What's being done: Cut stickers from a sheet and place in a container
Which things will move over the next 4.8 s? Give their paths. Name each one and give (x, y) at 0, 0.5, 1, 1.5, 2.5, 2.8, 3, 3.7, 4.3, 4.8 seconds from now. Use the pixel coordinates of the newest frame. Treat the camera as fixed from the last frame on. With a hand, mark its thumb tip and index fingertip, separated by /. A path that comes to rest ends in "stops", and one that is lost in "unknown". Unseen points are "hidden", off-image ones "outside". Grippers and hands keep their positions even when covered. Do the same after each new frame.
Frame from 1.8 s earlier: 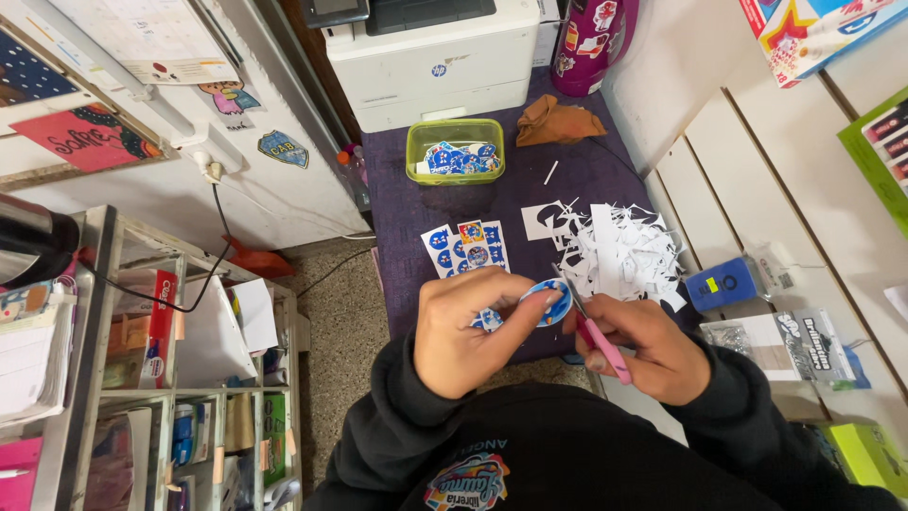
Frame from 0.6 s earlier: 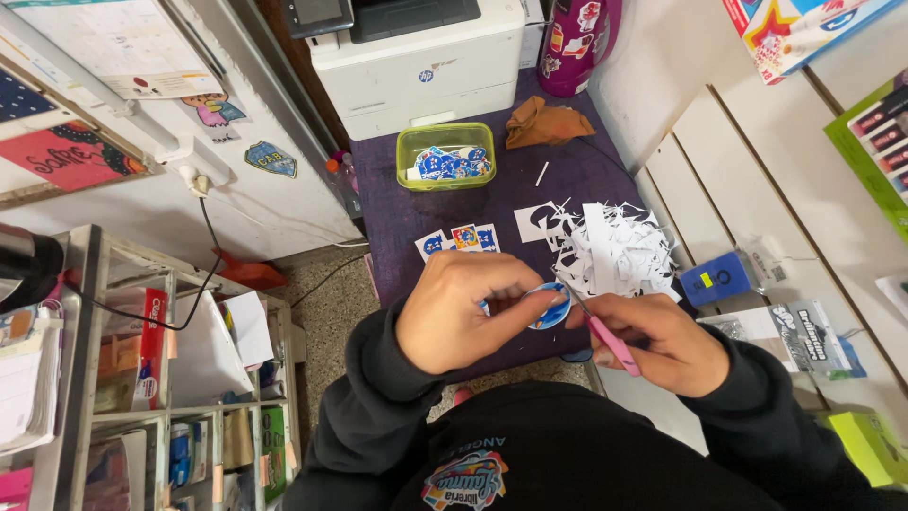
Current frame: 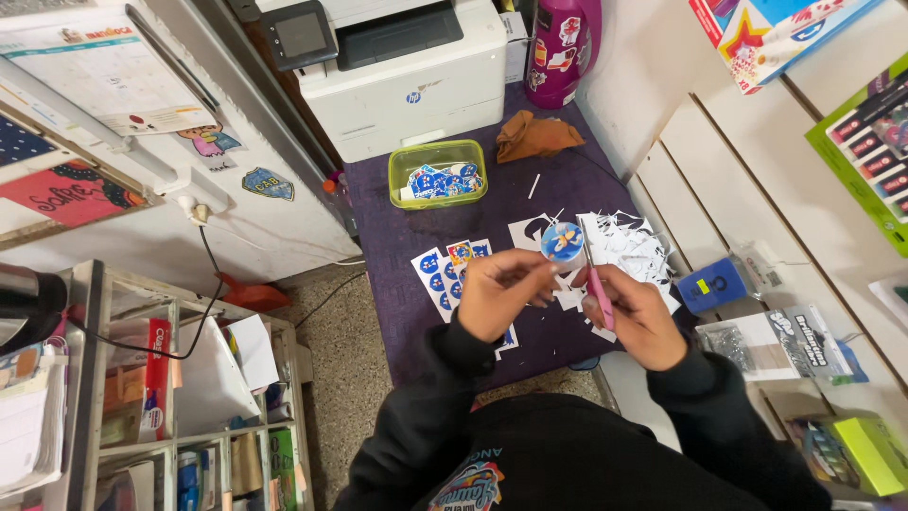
pink-handled scissors: (596, 284) (572, 281) (584, 286) (562, 291) (557, 274) (536, 268) (518, 263) (566, 346) stops
round blue sticker: (562, 241) (561, 238) (448, 157) hidden hidden hidden hidden hidden hidden hidden
round blue sticker with white backing: hidden (479, 309) (479, 309) (476, 317) (499, 308) (503, 312) (508, 320) (496, 347) (495, 342) (493, 339)
left hand: (560, 271)/(557, 268) (556, 248)/(554, 251) (461, 171)/(455, 182) (500, 329)/(468, 282) (530, 309)/(490, 285) (508, 310)/(461, 274) (521, 309)/(514, 297) (522, 324)/(507, 315) (522, 322)/(507, 314) (514, 319)/(500, 309)
right hand: (584, 302)/(572, 286) (565, 281)/(554, 283) (573, 285)/(568, 287) (550, 292)/(546, 293) (536, 294)/(539, 272) (526, 290)/(522, 262) (538, 278)/(514, 257) (562, 379)/(544, 369) (560, 368)/(540, 360) (558, 366)/(540, 352)

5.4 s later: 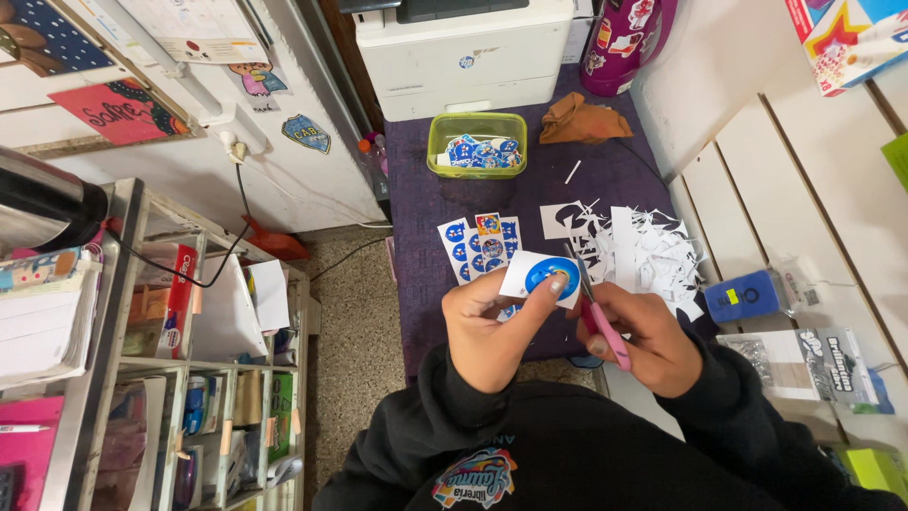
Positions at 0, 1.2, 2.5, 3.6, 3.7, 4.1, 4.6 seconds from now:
pink-handled scissors: (597, 314) (624, 306) (631, 288) (615, 290) (617, 292) (615, 289) (622, 291)
round blue sticker with white backing: (552, 278) (586, 263) (596, 245) (578, 241) (583, 246) (580, 245) (588, 251)
left hand: (567, 283)/(557, 278) (588, 265)/(585, 266) (599, 243)/(600, 247) (588, 248)/(585, 257) (594, 252)/(592, 261) (589, 251)/(586, 261) (596, 258)/(592, 265)
right hand: (588, 338)/(570, 322) (615, 331)/(601, 324) (623, 313)/(609, 306) (605, 314)/(591, 307) (608, 316)/(593, 307) (606, 311)/(591, 307) (613, 317)/(596, 308)

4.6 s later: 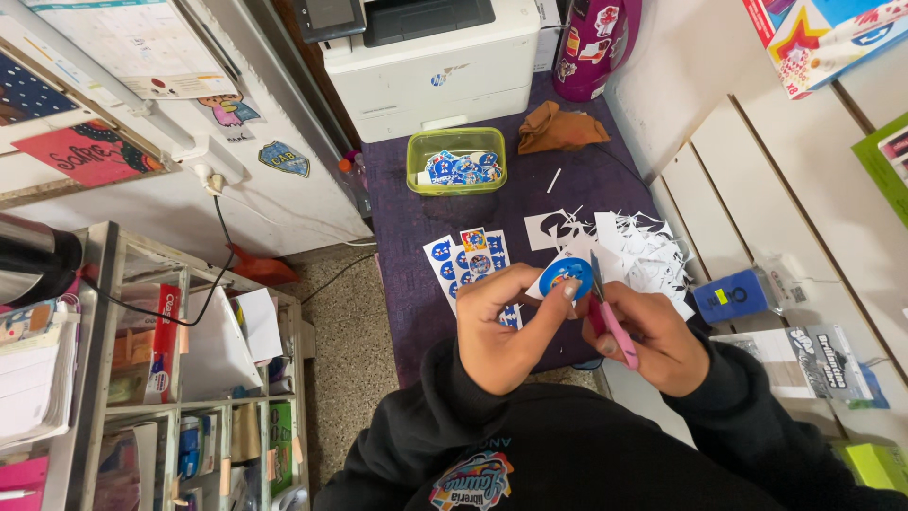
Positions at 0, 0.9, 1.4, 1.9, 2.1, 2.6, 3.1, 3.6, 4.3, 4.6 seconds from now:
pink-handled scissors: (606, 311) (600, 314) (597, 318) (601, 316) (598, 316) (603, 315) (605, 315) (603, 314) (600, 285) (587, 259)
round blue sticker with white backing: (566, 278) (558, 281) (553, 289) (559, 287) (556, 287) (563, 284) (567, 287) (561, 283) (564, 249) (554, 218)
left hand: (575, 285)/(572, 292) (558, 289)/(554, 294) (546, 298)/(541, 300) (558, 296)/(555, 303) (551, 298)/(550, 300) (566, 289)/(565, 298) (568, 294)/(566, 300) (560, 288)/(558, 294) (579, 254)/(576, 252) (561, 219)/(560, 221)
right hand: (599, 338)/(581, 329) (593, 342)/(576, 335) (593, 348)/(579, 342) (590, 343)/(574, 338) (592, 346)/(583, 345) (594, 343)/(584, 340) (598, 343)/(585, 336) (594, 340)/(585, 334) (591, 313)/(584, 311) (575, 260)/(572, 265)

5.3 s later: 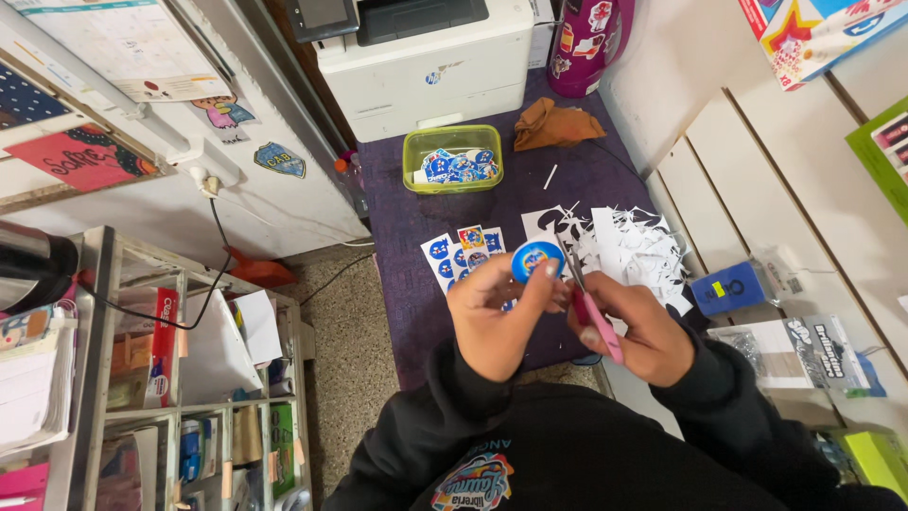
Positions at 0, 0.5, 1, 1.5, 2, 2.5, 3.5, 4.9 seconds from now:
pink-handled scissors: (586, 298) (593, 306) (598, 310) (604, 315) (601, 313) (598, 315) (596, 312) (597, 265)
round blue sticker with white backing: (538, 261) (554, 274) (554, 278) (557, 285) (560, 290) (555, 291) (549, 287) (456, 168)
left hand: (559, 268)/(554, 268) (573, 274)/(568, 277) (573, 279)/(568, 281) (574, 288)/(567, 292) (576, 294)/(568, 298) (574, 294)/(566, 299) (554, 293)/(553, 297) (474, 174)/(464, 170)
right hand: (581, 330)/(567, 312) (584, 330)/(578, 332) (587, 334)/(578, 329) (601, 344)/(584, 334) (596, 344)/(581, 332) (592, 340)/(578, 334) (593, 341)/(576, 326) (597, 281)/(604, 263)

